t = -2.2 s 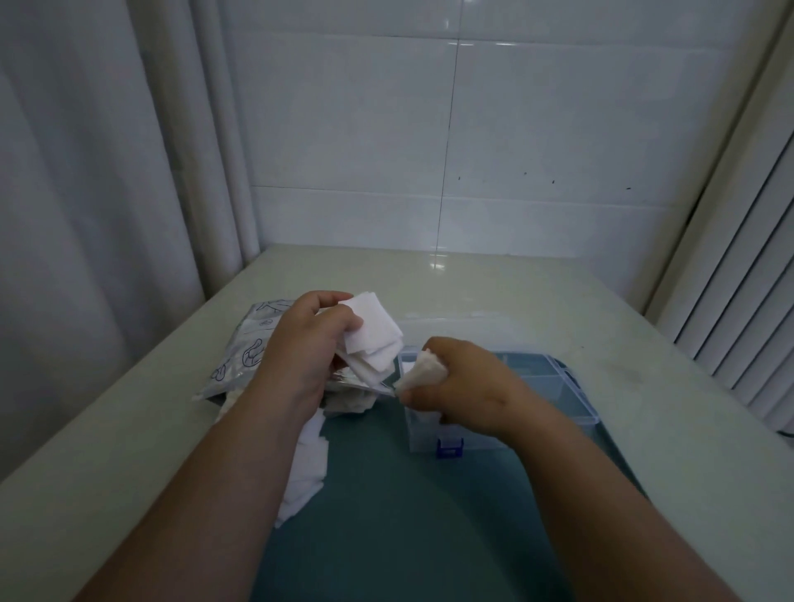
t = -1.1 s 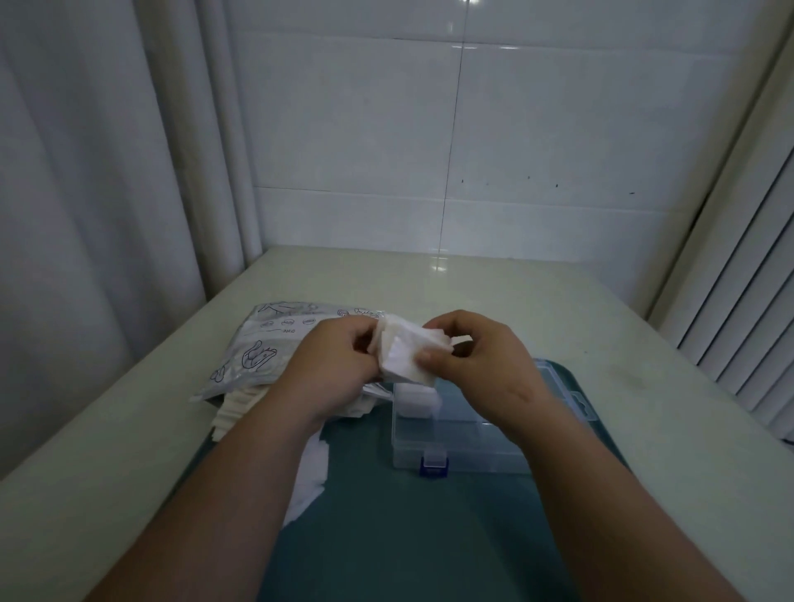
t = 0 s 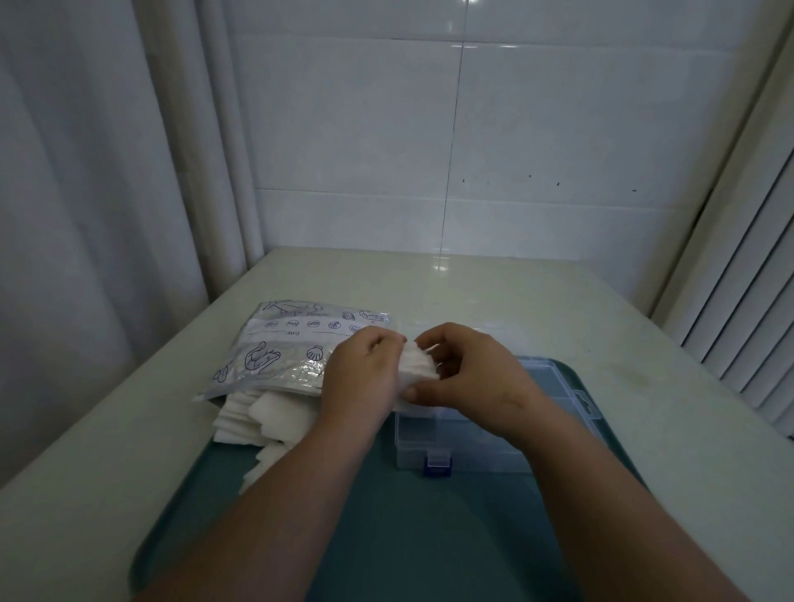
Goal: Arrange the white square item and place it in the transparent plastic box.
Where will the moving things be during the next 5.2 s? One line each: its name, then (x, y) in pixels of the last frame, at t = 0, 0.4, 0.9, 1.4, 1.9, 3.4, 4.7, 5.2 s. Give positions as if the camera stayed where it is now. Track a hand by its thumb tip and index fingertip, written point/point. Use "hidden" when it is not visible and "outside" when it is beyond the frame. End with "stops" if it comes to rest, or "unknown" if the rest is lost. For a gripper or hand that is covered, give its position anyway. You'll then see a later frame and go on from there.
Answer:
stack of white cotton pads: (416, 370) (413, 371) (412, 374) (413, 373) (417, 357) (465, 371) (459, 390) (452, 398)
left hand: (395, 332)/(410, 336) (384, 328)/(402, 341) (384, 335)/(401, 342) (383, 331)/(392, 354) (384, 316)/(396, 322) (450, 357)/(439, 344) (456, 386)/(442, 370) (418, 356)/(421, 340)
right hand: (402, 390)/(413, 344) (403, 383)/(418, 335) (397, 388)/(404, 345) (396, 384)/(404, 339) (413, 348)/(433, 329) (465, 367)/(470, 350) (474, 391)/(470, 385) (448, 357)/(440, 346)

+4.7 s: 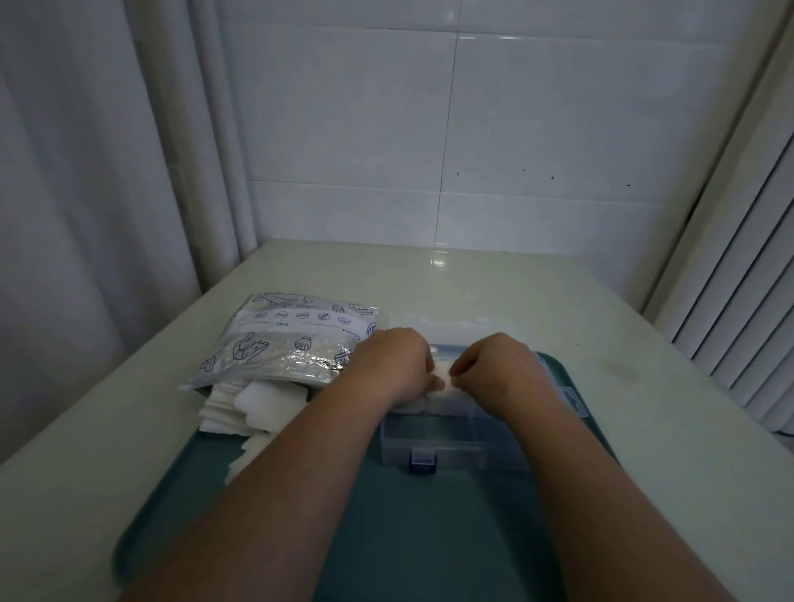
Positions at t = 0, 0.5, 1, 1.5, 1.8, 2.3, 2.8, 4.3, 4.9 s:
stack of white cotton pads: (444, 381) (428, 401) stops
stack of white cotton pads: (249, 454) (249, 454) (249, 454) (249, 454) (273, 472) (307, 448) (313, 454) (429, 323) (399, 359)
left hand: (443, 378)/(430, 363) (405, 348)/(408, 332) (292, 371)/(316, 365) (245, 440)/(275, 435) (236, 500)/(286, 448) (243, 444)/(284, 421) (287, 402)/(252, 385) (365, 335)/(360, 323) (362, 358)/(376, 349)
right hand: (461, 383)/(458, 378) (435, 349)/(428, 338) (361, 376)/(358, 358) (292, 462)/(287, 427) (258, 508)/(288, 445) (319, 447)/(315, 422) (321, 443)/(304, 419) (435, 336)/(421, 328) (407, 356)/(396, 335)

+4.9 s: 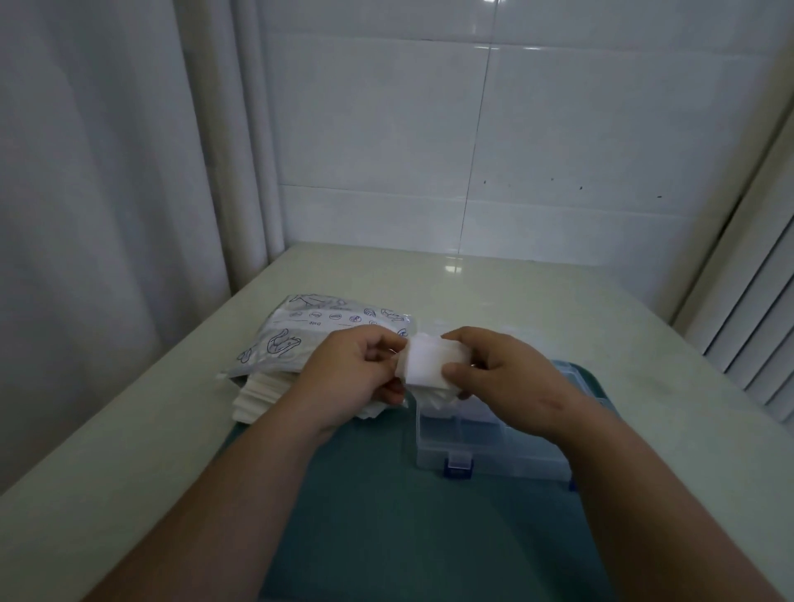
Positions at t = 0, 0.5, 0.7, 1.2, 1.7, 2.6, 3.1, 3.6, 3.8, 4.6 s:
stack of white cotton pads: (433, 364) (434, 373) (437, 374) (440, 378) (445, 380) (442, 363) (441, 357) (435, 357) (438, 357) (431, 361)
left hand: (398, 362)/(412, 353) (414, 316)/(431, 327) (416, 330)/(435, 335) (414, 333)/(426, 347) (409, 338)/(426, 344) (424, 320)/(429, 335) (447, 345)/(449, 322) (428, 338)/(435, 326) (430, 334)/(437, 318) (435, 353)/(427, 316)
right hand: (444, 361)/(432, 340) (440, 377)/(440, 362) (437, 383)/(442, 363) (434, 398)/(439, 365) (434, 407)/(434, 348) (464, 372)/(452, 367) (466, 361)/(456, 356) (450, 373)/(433, 355) (453, 370)/(440, 360) (450, 370)/(440, 342)

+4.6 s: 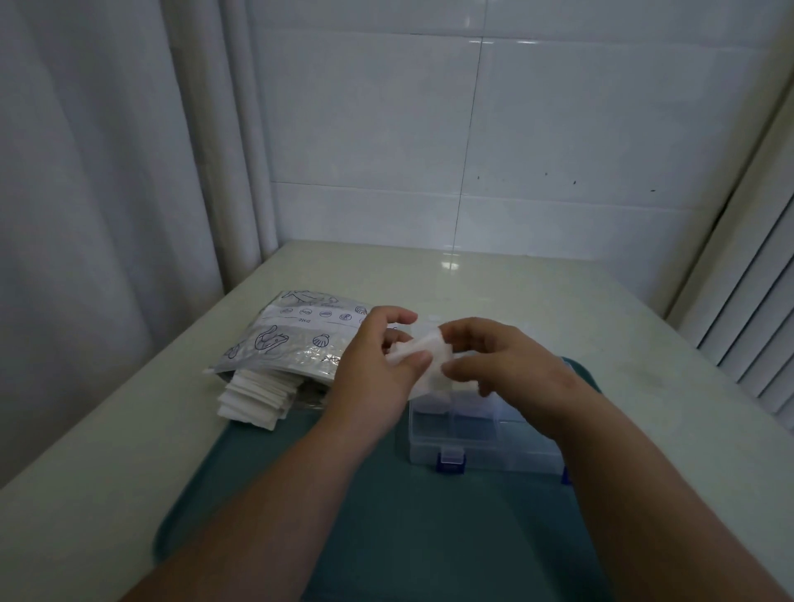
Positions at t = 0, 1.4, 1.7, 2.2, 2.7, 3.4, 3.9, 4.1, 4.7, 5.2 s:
stack of white cotton pads: (423, 357) (433, 331) (441, 344) (443, 372) (440, 373) (439, 376) (437, 384) stops
left hand: (427, 349)/(418, 313) (421, 323)/(407, 304) (435, 324)/(418, 326) (431, 350)/(434, 347) (425, 353)/(426, 328) (424, 368)/(426, 362) (414, 381)/(428, 372) (414, 380)/(425, 361) (418, 375)/(429, 361) (420, 373)/(429, 356)
right hand: (443, 366)/(432, 338) (441, 336)/(455, 317) (449, 331)/(462, 324) (448, 358)/(453, 360) (442, 363)/(444, 342) (441, 370)/(440, 383) (446, 384)/(440, 364) (443, 386)/(441, 369) (444, 382)/(440, 371) (449, 369)/(439, 364)

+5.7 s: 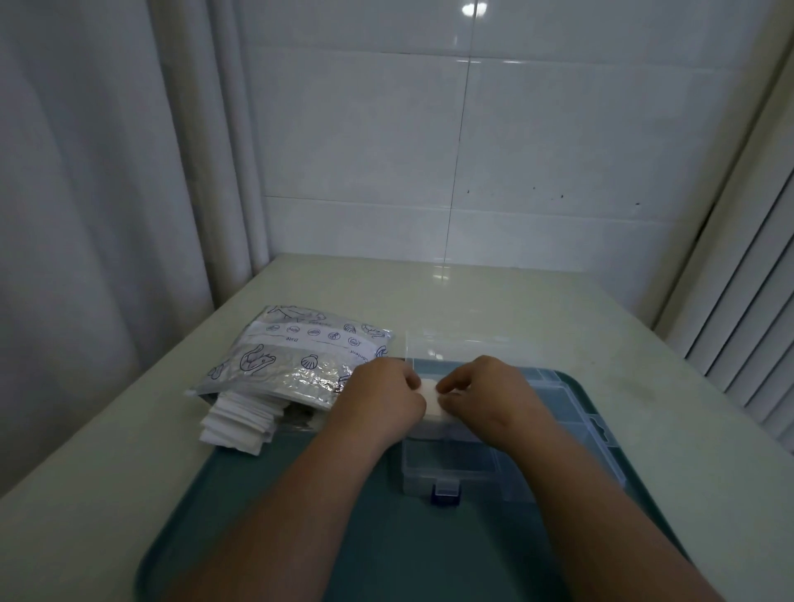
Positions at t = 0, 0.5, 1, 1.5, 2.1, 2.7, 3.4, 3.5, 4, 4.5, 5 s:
stack of white cotton pads: (432, 402) (431, 399) (424, 417) stops
stack of white cotton pads: (241, 422) (241, 422) (241, 422) hidden hidden hidden (310, 404) (329, 393) (414, 365) (424, 352) (425, 376)
left hand: (411, 392)/(422, 372) (411, 381)/(417, 365) (378, 369)/(383, 356) (262, 412)/(288, 395) (237, 450)/(256, 429) (248, 428)/(266, 409) (314, 398)/(332, 380) (329, 382)/(347, 364) (399, 354)/(399, 342) (402, 364)/(409, 351) (407, 367)/(423, 357)
right hand: (439, 388)/(433, 379) (451, 375)/(440, 372) (432, 370)/(423, 359) (420, 377)/(414, 361) (416, 380)/(410, 363) (414, 381)/(409, 362) (413, 378)/(409, 362) (418, 376)/(413, 363) (428, 350)/(435, 344) (452, 339)/(452, 338) (428, 374)/(441, 359)

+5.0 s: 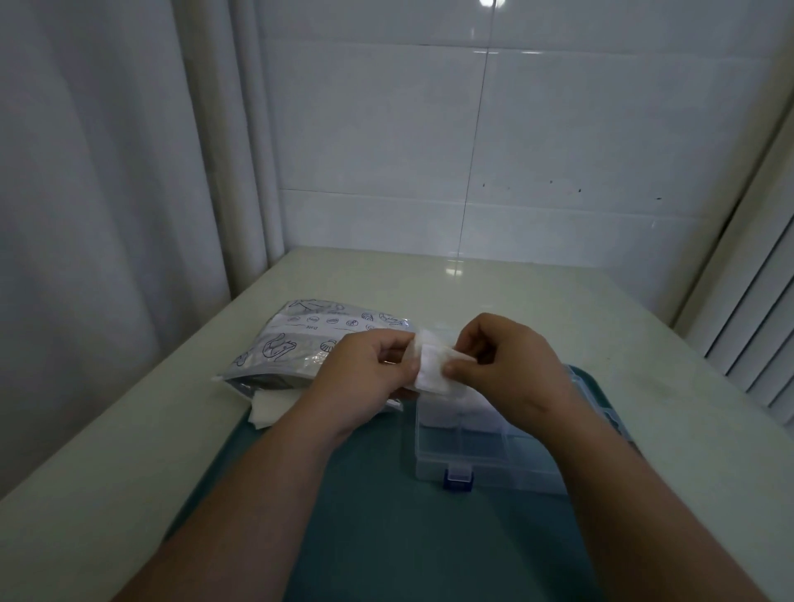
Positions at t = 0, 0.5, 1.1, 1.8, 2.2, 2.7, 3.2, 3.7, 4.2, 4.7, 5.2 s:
stack of white cotton pads: (438, 366) (435, 374) (436, 383) (487, 345) (528, 357) (534, 393) (525, 401) stops
left hand: (421, 356)/(437, 346) (402, 313)/(422, 310) (407, 335)/(411, 359) (476, 319)/(457, 307) (512, 346)/(507, 339) (506, 373)/(521, 369) (512, 399)/(507, 380) (509, 391)/(507, 371) (486, 359)/(502, 351) (395, 365)/(407, 358) (263, 348)/(279, 342)
right hand: (442, 363)/(455, 349) (432, 368)/(443, 347) (431, 393)/(438, 359) (493, 338)/(508, 328) (536, 353)/(536, 351) (534, 388)/(532, 383) (539, 398)/(525, 385) (535, 397)/(535, 383) (532, 370)/(513, 358) (460, 364)/(442, 346) (393, 383)/(383, 373)

